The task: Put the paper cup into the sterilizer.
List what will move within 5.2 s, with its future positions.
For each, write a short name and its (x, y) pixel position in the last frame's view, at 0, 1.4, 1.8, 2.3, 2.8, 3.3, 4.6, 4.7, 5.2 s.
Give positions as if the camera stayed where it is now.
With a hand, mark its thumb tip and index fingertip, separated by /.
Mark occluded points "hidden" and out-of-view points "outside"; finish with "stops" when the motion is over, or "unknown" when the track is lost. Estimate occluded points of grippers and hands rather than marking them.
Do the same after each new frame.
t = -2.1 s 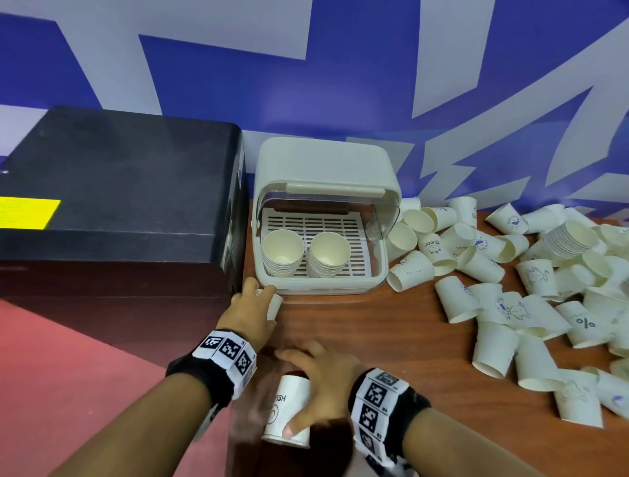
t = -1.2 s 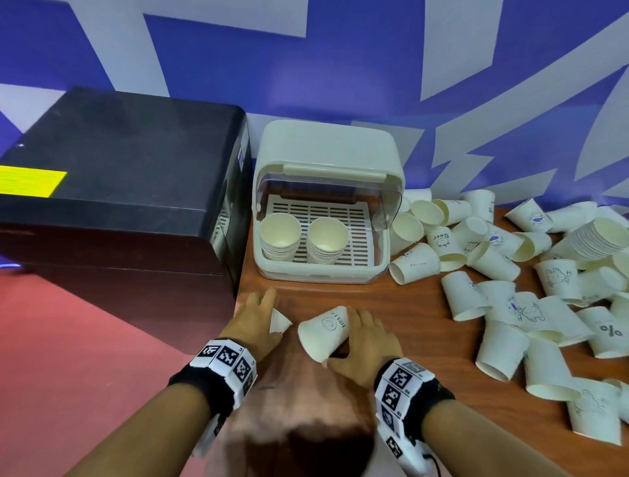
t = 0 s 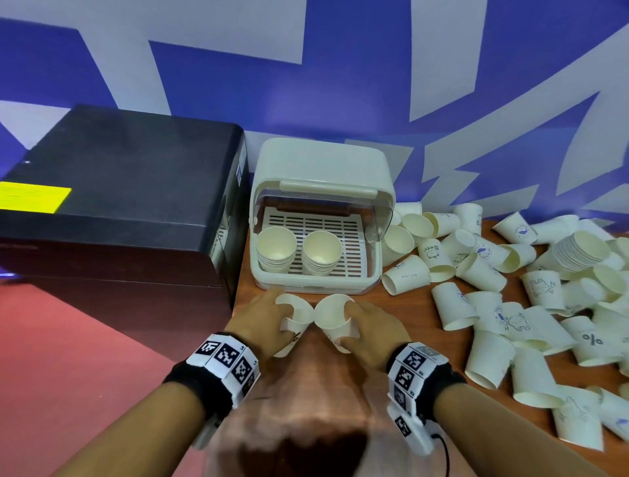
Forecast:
white paper cup: (293, 323) (278, 220) (279, 225) (277, 231) (281, 241) stops
white paper cup with HELLO print: (335, 321) (333, 233) (327, 229) (326, 239) (322, 246) stops
white paper cup with blue mark: (453, 306) (453, 306) (453, 306) (453, 306) (453, 306) (453, 306) (453, 306) (453, 306) (417, 305)
left hand: (294, 330)/(294, 311) (275, 224)/(283, 220) (277, 232)/(284, 225) (278, 243)/(284, 238) (284, 252)/(289, 246) (285, 251)/(289, 243) (383, 278)/(383, 268) (406, 283)/(404, 275) (445, 294)/(441, 271)
right hand: (339, 338)/(342, 310) (342, 235)/(345, 237) (333, 237)/(334, 235) (332, 253)/(327, 251) (328, 259)/(320, 255) (323, 262)/(315, 252) (409, 297)/(401, 295) (434, 301)/(423, 297) (482, 313)/(456, 289)

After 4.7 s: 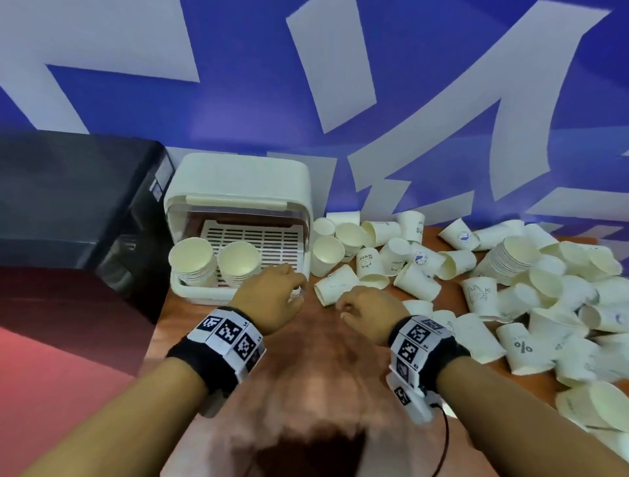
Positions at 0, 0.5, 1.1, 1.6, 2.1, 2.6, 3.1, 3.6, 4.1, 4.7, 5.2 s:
white printed paper cup: (336, 285) (352, 284) (345, 282) (351, 297) (340, 302) (321, 306) (270, 295) (177, 245) (178, 240) (191, 248) (203, 252)
white paper cup with blue mark: (418, 309) (370, 315) (367, 322) (365, 320) (365, 298) (356, 281) (330, 274) (287, 250) (256, 246) (248, 255) (249, 259)
left hand: (304, 294)/(308, 286) (358, 304)/(358, 280) (348, 305)/(350, 273) (359, 313)/(352, 282) (348, 324)/(335, 277) (323, 329)/(315, 280) (265, 319)/(267, 260) (166, 266)/(165, 208) (166, 259)/(168, 207) (173, 266)/(189, 219) (187, 269)/(203, 249)
right hand: (342, 312)/(335, 307) (403, 322)/(381, 298) (399, 318)/(362, 316) (388, 326)/(365, 303) (383, 316)/(372, 279) (361, 300)/(355, 263) (324, 296)/(317, 252) (262, 267)/(278, 230) (233, 264)/(247, 221) (233, 270)/(236, 229) (240, 274)/(242, 239)

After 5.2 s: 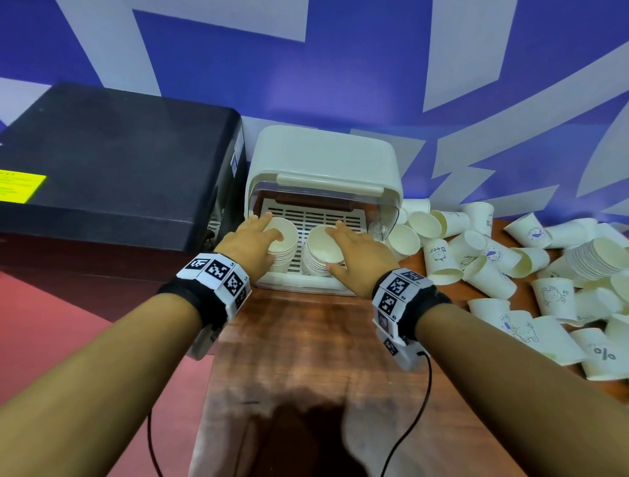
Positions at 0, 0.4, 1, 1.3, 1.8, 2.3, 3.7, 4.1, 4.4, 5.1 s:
white paper cup with blue logo: (402, 242) (402, 242) (402, 242) (402, 242) (402, 242) (402, 242) (419, 260) (422, 264) (420, 261) (312, 227)
white paper cup with black doodle: (441, 262) (441, 262) (441, 262) (441, 262) (441, 262) (441, 262) (442, 275) (434, 280) (449, 259) (377, 247)
left hand: (270, 254)/(283, 232) (274, 249)/(277, 242) (270, 248)/(274, 244) (265, 252)/(275, 243) (266, 258)/(280, 245) (386, 236)/(385, 224) (420, 255)/(420, 248) (427, 253)/(427, 248) (431, 243)/(426, 239) (314, 224)/(315, 227)
right hand: (327, 262)/(326, 224) (327, 262)/(328, 233) (323, 260)/(324, 232) (322, 261)/(323, 229) (344, 268)/(343, 234) (421, 277)/(416, 245) (456, 280)/(441, 256) (442, 291)/(427, 259) (450, 280)/(451, 236) (378, 266)/(390, 219)

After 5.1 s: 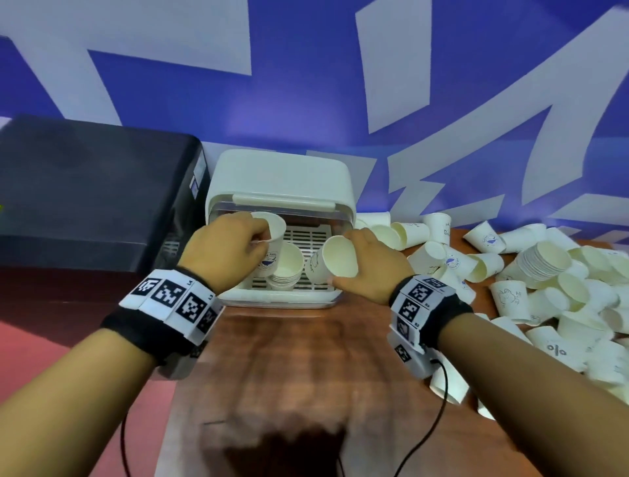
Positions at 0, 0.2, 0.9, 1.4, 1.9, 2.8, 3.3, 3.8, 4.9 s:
white paper cup with blue logo: (266, 243) (241, 237) (234, 231) (237, 241) (236, 252) (230, 254) stops
white paper cup with black doodle: (331, 260) (322, 251) (288, 245) (283, 254) (282, 260) stops
white paper cup with HELLO print: (411, 234) (411, 234) (411, 234) (411, 234) (411, 234) (411, 234) (411, 234) (406, 234) (393, 232)
left hand: (265, 240)/(267, 242) (237, 235)/(241, 236) (231, 235)/(232, 238) (239, 250)/(238, 252) (239, 262)/(239, 266) (302, 248)/(305, 244) (396, 253)/(394, 250) (403, 245)/(400, 239) (400, 242)/(396, 239)
right hand: (331, 277)/(342, 232) (310, 265)/(329, 223) (283, 265)/(288, 213) (272, 268)/(282, 223) (272, 275)/(283, 232) (342, 276)/(340, 257) (427, 266)/(418, 256) (427, 240)/(419, 226) (415, 234)/(407, 224)

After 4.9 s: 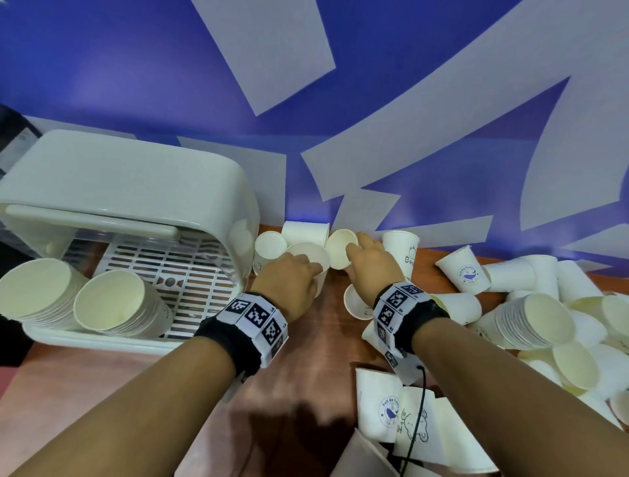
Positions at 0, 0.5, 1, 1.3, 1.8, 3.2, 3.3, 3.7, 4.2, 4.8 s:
white paper cup: (311, 264) (313, 256) (271, 260) (216, 279) (98, 288) (20, 273) (30, 274) (46, 279) (46, 286) (37, 286)
white paper cup with HELLO print: (342, 249) (370, 251) (350, 263) (314, 288) (215, 306) (93, 280) (97, 285) (110, 288) (112, 295) (106, 299)
left hand: (316, 277)/(318, 270) (314, 278)/(319, 267) (248, 289)/(266, 274) (170, 296)/(198, 283) (21, 306)/(66, 287) outside outside outside/(29, 298) (9, 309)/(36, 303) (3, 296)/(35, 271)
right hand: (353, 262)/(348, 245) (376, 261)/(375, 242) (357, 277)/(361, 265) (322, 298)/(324, 285) (200, 319)/(217, 314) (62, 309)/(82, 303) (71, 312)/(88, 305) (85, 320)/(104, 312) (86, 326)/(111, 325) (89, 316)/(107, 293)

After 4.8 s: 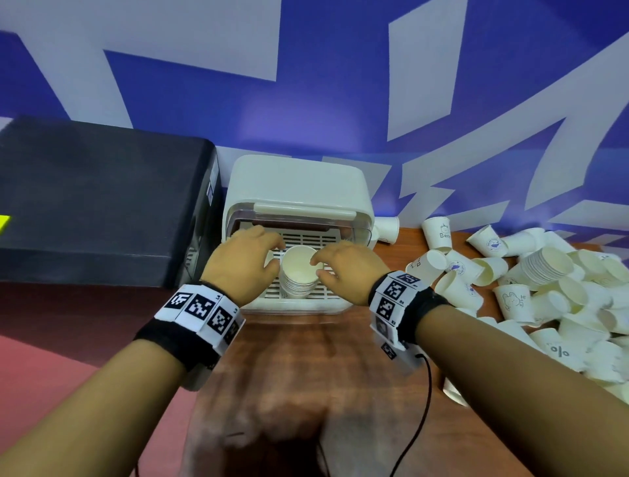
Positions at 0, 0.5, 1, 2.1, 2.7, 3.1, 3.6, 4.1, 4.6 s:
white paper cup with black doodle: (427, 267) (427, 267) (427, 267) (428, 273) (387, 262) (315, 251) (262, 235) (251, 246) (260, 248)
white paper cup: (458, 292) (462, 291) (467, 289) (464, 279) (433, 272) (379, 265) (338, 247) (314, 252) (306, 265)
left hand: (278, 255)/(284, 242) (374, 267)/(378, 255) (439, 269)/(438, 248) (435, 280)/(423, 250) (387, 286)/(387, 239) (327, 280)/(312, 234) (267, 268)/(245, 219) (264, 274)/(238, 230) (267, 275)/(240, 233)
right hand: (317, 268)/(309, 258) (407, 270)/(398, 263) (467, 279)/(452, 269) (467, 287)/(473, 271) (435, 286)/(430, 246) (374, 283)/(375, 236) (340, 270)/(339, 221) (315, 270)/(315, 221) (306, 286)/(308, 234)

